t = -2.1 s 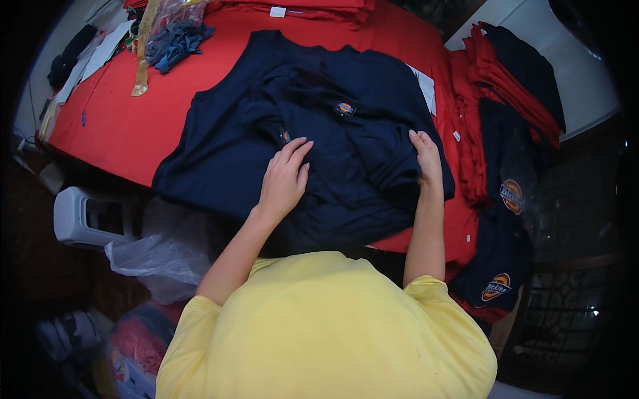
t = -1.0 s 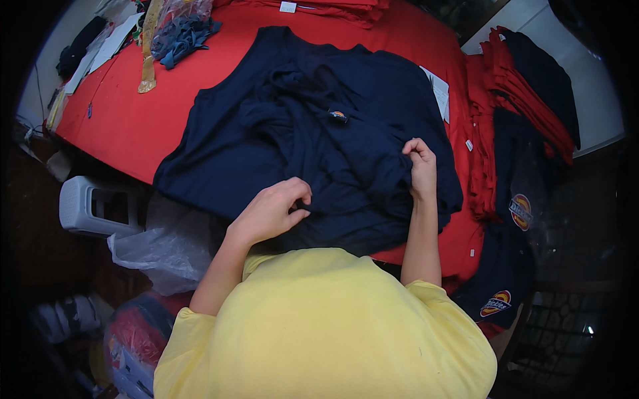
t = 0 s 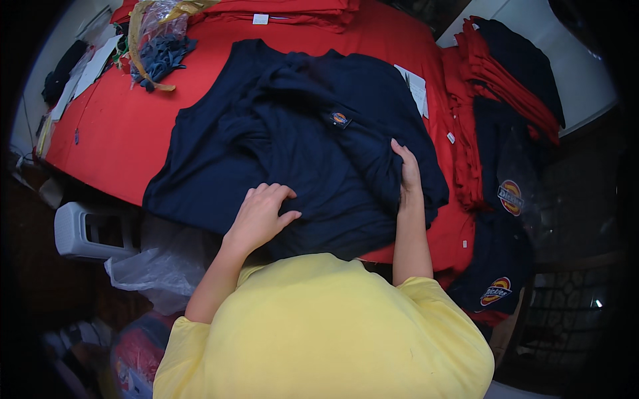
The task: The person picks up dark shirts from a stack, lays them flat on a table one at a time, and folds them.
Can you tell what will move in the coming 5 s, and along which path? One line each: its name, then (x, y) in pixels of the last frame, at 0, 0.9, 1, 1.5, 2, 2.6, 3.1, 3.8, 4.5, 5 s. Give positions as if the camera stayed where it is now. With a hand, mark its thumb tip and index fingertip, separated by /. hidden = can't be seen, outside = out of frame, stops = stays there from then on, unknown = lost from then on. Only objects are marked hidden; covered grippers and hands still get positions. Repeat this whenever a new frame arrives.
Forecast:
bunch of navy sleeveless shirts: (334, 155) (335, 154) (333, 153) (316, 141) (334, 141) (340, 148) (320, 151) (333, 143) (350, 136) (333, 145)
left hand: (295, 216)/(291, 199) (282, 203)/(281, 183) (279, 210)/(275, 194) (336, 186)/(332, 164) (297, 223)/(288, 208) (335, 190)/(332, 181) (337, 194)/(338, 185) (300, 229)/(291, 214) (308, 212)/(300, 195) (311, 212)/(310, 191)
right hand: (394, 141)/(385, 141) (397, 139)/(386, 141) (397, 140)/(394, 139) (326, 187)/(334, 162) (393, 140)/(384, 137) (406, 143)/(404, 140) (363, 196)/(360, 177) (402, 146)/(407, 140) (406, 144)/(393, 148) (375, 191)/(369, 172)

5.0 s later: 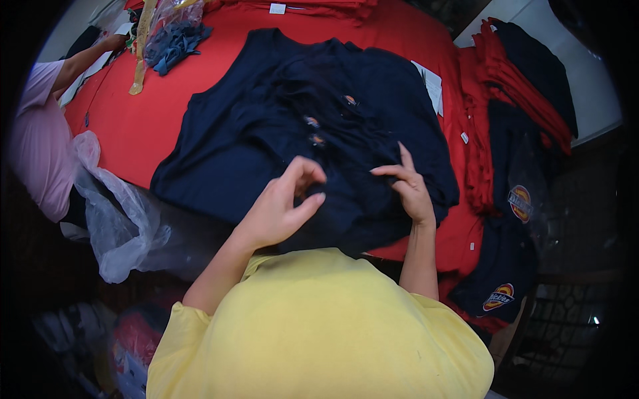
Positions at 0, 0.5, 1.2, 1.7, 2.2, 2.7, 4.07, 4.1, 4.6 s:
bunch of navy sleeveless shirts: (344, 135) (352, 136) (333, 131) (365, 113) (371, 112) (346, 149) (369, 144) (375, 143) (399, 187)
left hand: (319, 202)/(319, 181) (304, 219)/(299, 203) (369, 183)/(371, 171) (319, 198)/(319, 175) (321, 196)/(322, 173) (296, 200)/(304, 187) (246, 101)/(244, 83) (246, 101)/(242, 82) (211, 92)/(204, 77)
right hand: (385, 185)/(380, 165) (418, 146)/(403, 142) (354, 187)/(367, 152) (441, 119)/(424, 112) (444, 129)/(427, 121) (441, 127)/(448, 123) (453, 150)/(443, 139) (460, 147)/(450, 136) (448, 213)/(456, 205)

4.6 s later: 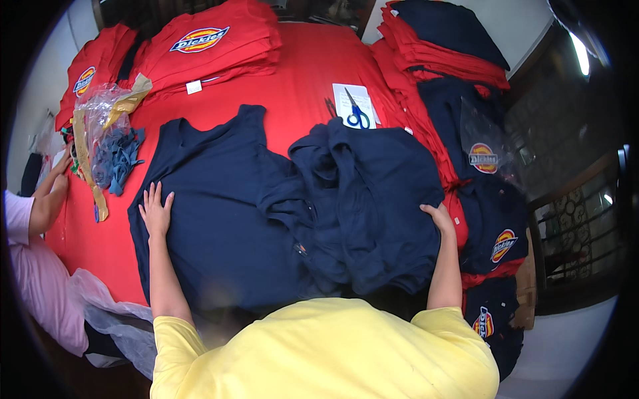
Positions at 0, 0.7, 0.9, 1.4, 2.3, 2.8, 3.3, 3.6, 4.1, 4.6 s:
bunch of navy sleeveless shirts: (369, 204) (351, 198) (355, 196) (350, 191) (345, 191) (345, 184) (369, 208) stops
navy sleeveless shirt: (220, 214) (220, 214) (220, 214) (220, 214) (220, 214) (220, 214) (210, 228) (213, 228) (180, 217) (181, 196)
blue-handled scissors: (355, 111) (352, 108) (355, 106) (348, 97) (350, 103) stops
small dark thread snips: (330, 108) (330, 108) (330, 108) (330, 108) (347, 93) (350, 95) stops
left hand: (171, 195)/(158, 183) (321, 203)/(293, 177) (320, 202)/(293, 178) (316, 206)/(289, 181) (324, 204)/(294, 180) (318, 203)/(289, 176) (154, 246)/(137, 247) (148, 241)/(133, 246) (57, 187)/(59, 185) (96, 240)/(97, 245)
right hand: (421, 205)/(425, 194) (339, 133)/(341, 115) (341, 129)/(342, 112) (339, 113)/(339, 105) (353, 99)/(356, 97) (326, 84)/(318, 88) (275, 204)/(279, 186) (287, 218)/(292, 200) (277, 75)/(281, 65) (290, 205)/(289, 198)

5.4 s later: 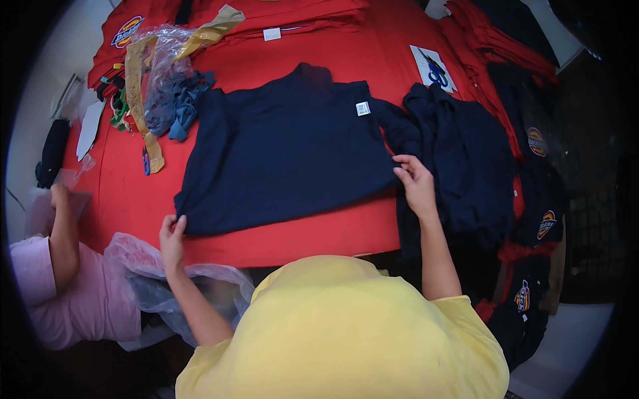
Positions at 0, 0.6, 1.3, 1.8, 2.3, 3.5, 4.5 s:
navy sleeveless shirt: (285, 155) (285, 165) (297, 165) (323, 184) (427, 198) stops
bunch of navy sleeveless shirts: hidden hidden hidden (504, 349) (504, 349) (488, 369) (511, 361)
left hand: (184, 218)/(182, 220) (184, 220)/(179, 217) (188, 219)/(176, 213) (154, 208)/(144, 201) (295, 180)/(289, 159) (460, 338)/(471, 341) (462, 339)/(469, 343)
right hand: (396, 171)/(395, 160) (391, 212)/(392, 198) (379, 209)/(381, 202) (361, 231)/(363, 225) (454, 259)/(453, 256) (472, 382)/(482, 374) (479, 395)/(488, 395)

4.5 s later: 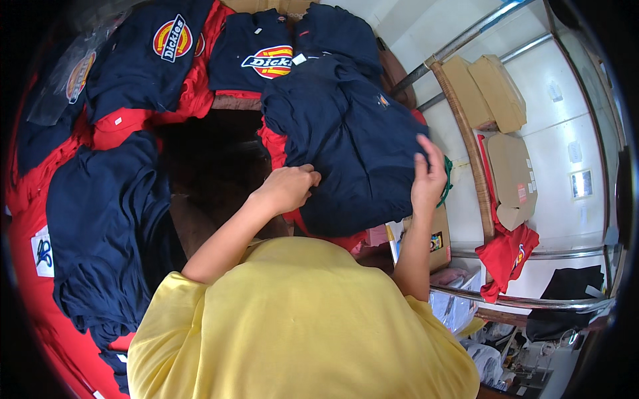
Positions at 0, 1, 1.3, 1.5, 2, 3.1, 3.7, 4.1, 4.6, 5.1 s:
left hand: (305, 196)/(314, 179) (299, 182)/(292, 173) (354, 181)/(348, 154) (306, 183)/(300, 162) (296, 194)/(291, 184) (312, 198)/(303, 187) (309, 177)/(301, 155) (285, 190)/(274, 179) (330, 176)/(320, 147) (286, 190)/(274, 182)
right hand: (412, 156)/(417, 138) (401, 165)/(392, 164) (367, 161)/(371, 159) (409, 147)/(405, 141) (397, 159)/(392, 156) (408, 161)/(411, 155) (407, 141)/(399, 136) (408, 151)/(402, 153) (405, 138)/(401, 137) (402, 145)/(404, 136)

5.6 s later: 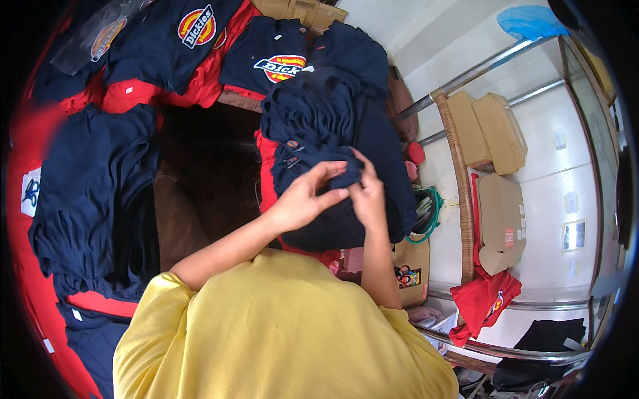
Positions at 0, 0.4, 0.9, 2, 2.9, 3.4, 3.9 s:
bunch of navy sleeveless shirts: (321, 145) (337, 152) (334, 155) (336, 155) (346, 153) (335, 155) (333, 146)
left hand: (345, 191)/(346, 170) (288, 181)/(275, 164) (284, 184)/(279, 175) (287, 184)/(282, 181) (294, 195)/(282, 179) (278, 205)/(269, 194) (354, 189)/(355, 175)
right hand: (344, 182)/(344, 165) (398, 166)/(390, 159) (391, 168)/(395, 151) (388, 171)/(389, 169) (405, 156)/(397, 160) (395, 161)/(393, 157) (363, 184)/(366, 174)

